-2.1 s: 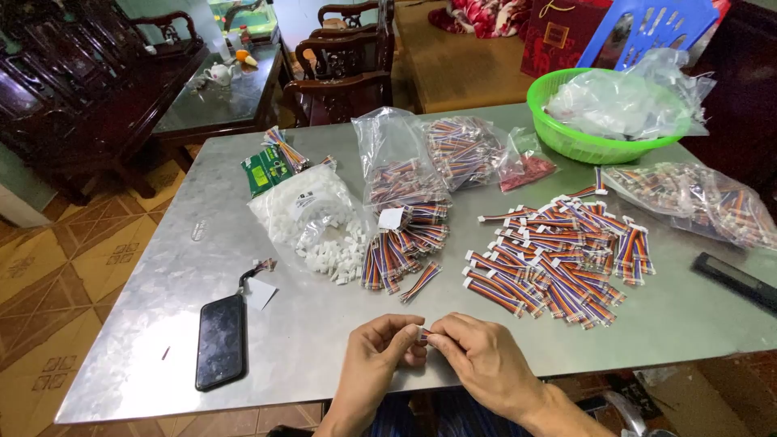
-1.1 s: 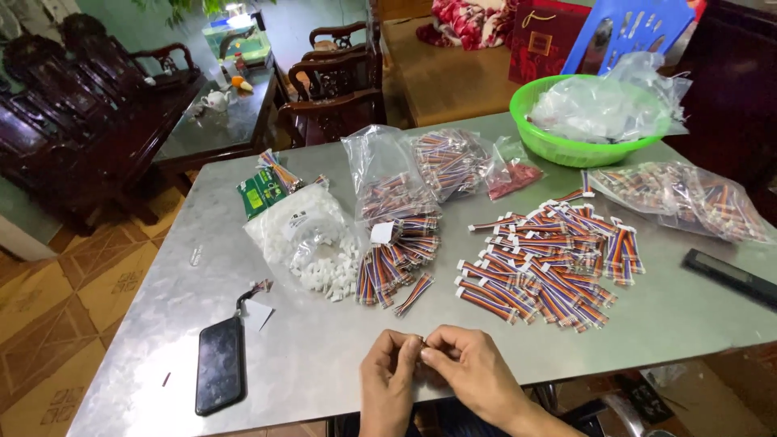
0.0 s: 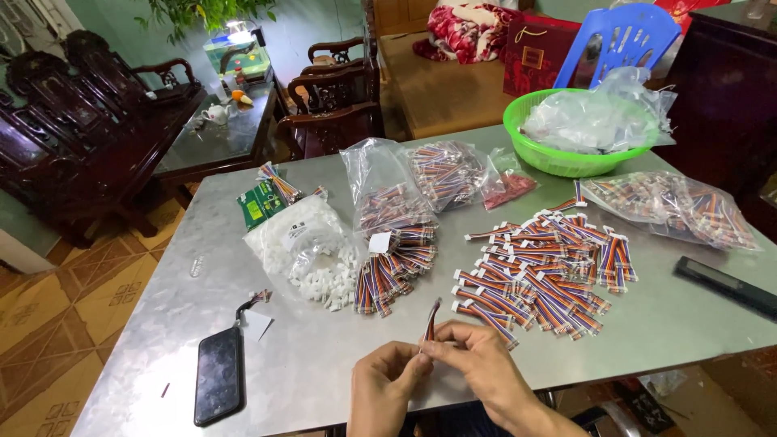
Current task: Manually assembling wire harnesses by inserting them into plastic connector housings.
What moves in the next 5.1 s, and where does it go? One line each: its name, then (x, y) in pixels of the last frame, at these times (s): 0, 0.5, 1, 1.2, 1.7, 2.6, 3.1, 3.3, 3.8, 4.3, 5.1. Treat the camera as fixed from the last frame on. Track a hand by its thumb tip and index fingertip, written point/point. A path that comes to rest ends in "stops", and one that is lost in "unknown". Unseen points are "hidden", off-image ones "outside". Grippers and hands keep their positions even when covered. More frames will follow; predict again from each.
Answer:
multicolored ribbon wire harness: (430, 330) (433, 350) (429, 370) (429, 371) (430, 377) (422, 353) (436, 343) (436, 346) (436, 344) (436, 344) (431, 353)
left hand: (427, 355)/(429, 362) (437, 376)/(432, 387) (423, 348)/(419, 357) (421, 346)/(422, 355) (423, 353)/(420, 356) (416, 341)/(412, 351) (340, 308)/(342, 291) (354, 327)/(360, 316) (376, 336)/(354, 327) (371, 328)/(369, 326) (412, 345)/(416, 340)
right hand: (422, 345)/(426, 354) (423, 344)/(429, 357) (421, 357)/(422, 369) (421, 357)/(428, 373) (417, 362)/(426, 376) (421, 354)/(419, 363) (430, 346)/(433, 355) (428, 345)/(433, 357) (432, 343)/(439, 356) (431, 345)/(435, 355) (429, 352)/(428, 363)

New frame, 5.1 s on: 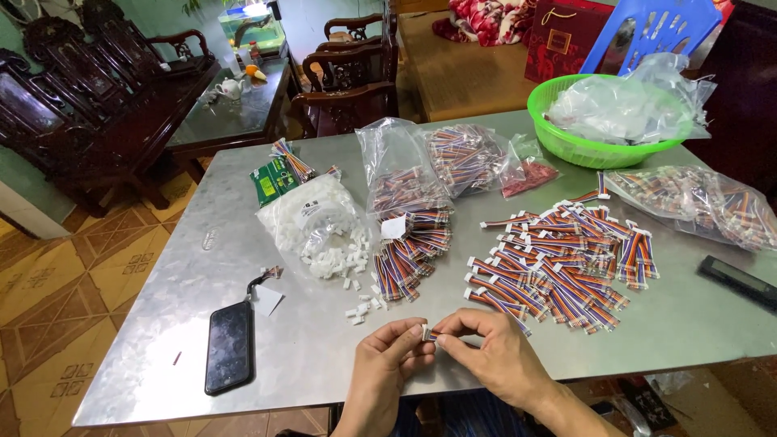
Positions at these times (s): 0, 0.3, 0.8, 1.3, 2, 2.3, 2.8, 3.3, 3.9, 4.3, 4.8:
multicolored ribbon wire harness: (442, 337) (442, 339) (442, 346) (444, 346) (435, 347) (434, 351) (435, 343) (501, 303) (500, 309) stops
multicolored ribbon wire harness: hidden hidden hidden hidden hidden hidden hidden hidden (367, 273) (435, 317) (444, 346)
white plastic connector housing: (425, 333) (427, 334) (429, 342) (430, 340) (425, 346) (439, 332) (460, 311) (476, 295) stops
left hand: (422, 329)/(425, 324) (424, 330)/(426, 324) (428, 342)/(429, 335) (426, 339)/(430, 335) (422, 335)/(427, 348) (424, 336)/(426, 351) (423, 332)/(428, 345) (395, 291)/(378, 293) (362, 275)/(368, 270) (436, 338)/(417, 321) (434, 358)/(424, 340)
right hand: (439, 337)/(438, 348) (441, 337)/(444, 351) (439, 347)/(448, 358) (437, 343)/(440, 357) (428, 347)/(428, 362) (430, 349)/(438, 365) (430, 345)/(433, 360) (479, 304)/(487, 301) (457, 316)/(459, 297) (429, 338)/(427, 335) (433, 335)/(442, 348)

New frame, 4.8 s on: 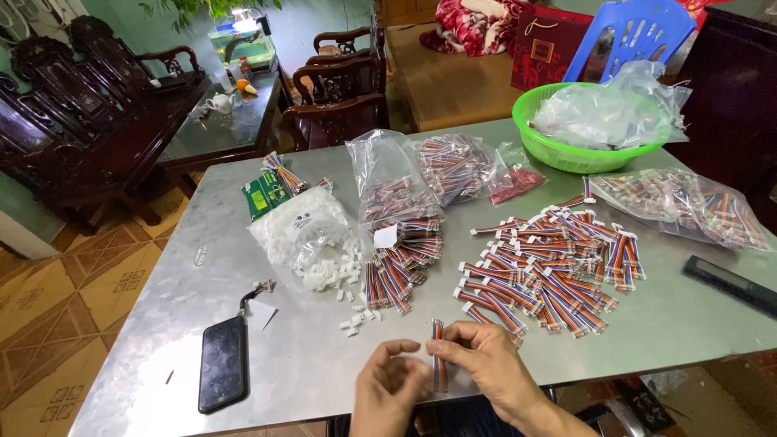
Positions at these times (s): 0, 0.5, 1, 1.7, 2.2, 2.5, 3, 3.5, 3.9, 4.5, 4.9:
multicolored ribbon wire harness: (438, 354) (436, 383) (446, 384) (438, 350) stops
left hand: (429, 367)/(419, 349) (432, 356)/(426, 361) (430, 351)/(426, 360) (359, 335)/(351, 338) (374, 339)/(376, 331) (408, 338)/(413, 331) (414, 339)/(419, 336) (418, 344)/(423, 340) (422, 352)/(426, 343) stops
right hand: (428, 344)/(436, 357) (428, 371)/(441, 384) (435, 370)/(448, 381) (433, 350)/(436, 363) (433, 348)/(436, 357) (429, 349)/(424, 356) (430, 350)/(429, 358) (433, 351)/(437, 366) (434, 352)/(440, 369) (436, 350)/(435, 362) (430, 352)/(430, 358)

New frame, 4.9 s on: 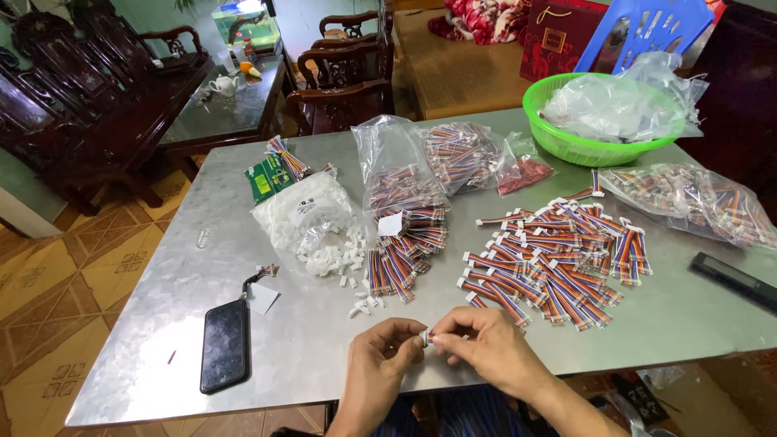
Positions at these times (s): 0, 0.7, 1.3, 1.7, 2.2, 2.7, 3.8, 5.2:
multicolored ribbon wire harness: (438, 340) (425, 335) (414, 323) (423, 328) (445, 351) (482, 307) (482, 316) (482, 316)
multicolored ribbon wire harness: hidden hidden hidden hidden hidden hidden (425, 314) (446, 371)
white plastic connector housing: (425, 337) (423, 335) (415, 329) (420, 338) (442, 316) (461, 297) stops
left hand: (422, 338)/(427, 335) (426, 337)/(429, 332) (416, 324)/(421, 335) (417, 323)/(421, 336) (421, 326)/(422, 339) (417, 272)/(390, 273) (422, 315)/(426, 327) (428, 339)/(427, 341)
right hand: (432, 340)/(432, 346) (430, 337)/(433, 346) (420, 337)/(417, 346) (424, 338)/(426, 345) (424, 341)/(424, 348) (467, 302)/(473, 313) (424, 332)/(427, 344) (428, 353)/(435, 361)

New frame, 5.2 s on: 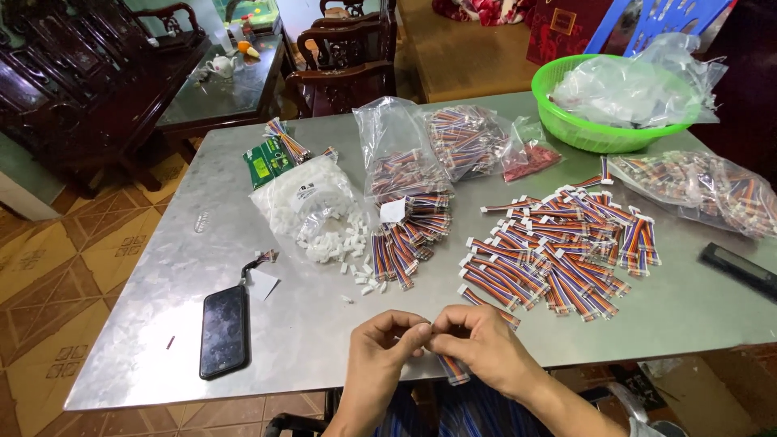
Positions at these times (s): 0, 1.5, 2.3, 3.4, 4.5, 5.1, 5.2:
multicolored ribbon wire harness: (447, 359) (436, 321) (436, 323) (441, 328) (440, 327) stops
left hand: (430, 327)/(428, 329) (352, 286)/(353, 286) (415, 311)/(420, 304) (422, 327)/(427, 313) (422, 322)/(426, 317) stops
right hand: (429, 340)/(436, 349) (432, 318)/(437, 329) (434, 320)/(432, 331) (437, 327)/(439, 340) (428, 332)/(433, 341) (428, 334)/(428, 339) (429, 328)/(431, 330)

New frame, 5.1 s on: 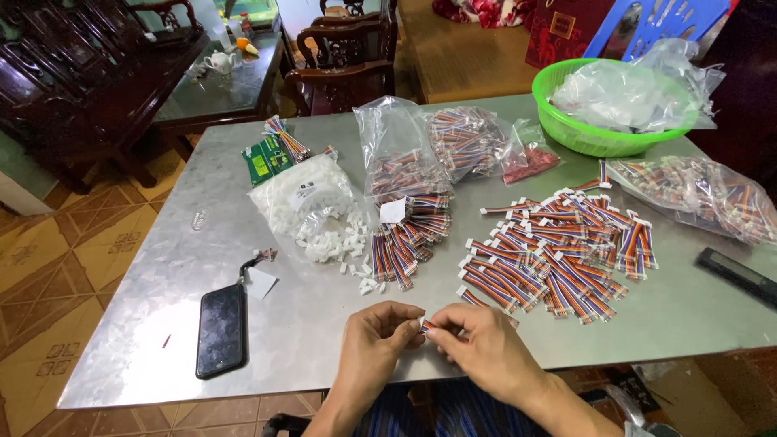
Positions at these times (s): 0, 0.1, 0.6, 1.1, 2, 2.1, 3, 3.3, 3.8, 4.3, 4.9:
multicolored ribbon wire harness: (436, 328) (435, 327) (434, 329) (436, 327) (500, 288) (498, 289) (508, 298) stops
multicolored ribbon wire harness: hidden hidden hidden hidden hidden hidden (443, 330) (441, 353) (427, 333) (445, 316) (439, 320)
white plastic connector housing: (421, 324) (421, 323) hidden hidden (478, 282) stops
left hand: (419, 322)/(424, 317) (417, 322)/(423, 316) (425, 321)/(428, 335) (420, 315)/(423, 332) (400, 286)/(387, 287) (396, 289)/(387, 292) (441, 355)/(418, 341) (433, 333)/(428, 321) (422, 318)/(420, 332) (391, 290)/(392, 286) (412, 311)/(417, 302)
right hand: (428, 335)/(428, 340) (429, 329)/(430, 331) (426, 332)/(426, 346) (428, 330)/(435, 346) (482, 292)/(492, 286) (476, 295)/(487, 284) (432, 322)/(439, 328) (422, 335)/(434, 348) (425, 332)/(421, 338) (442, 318)/(442, 324) (434, 320)/(429, 326)

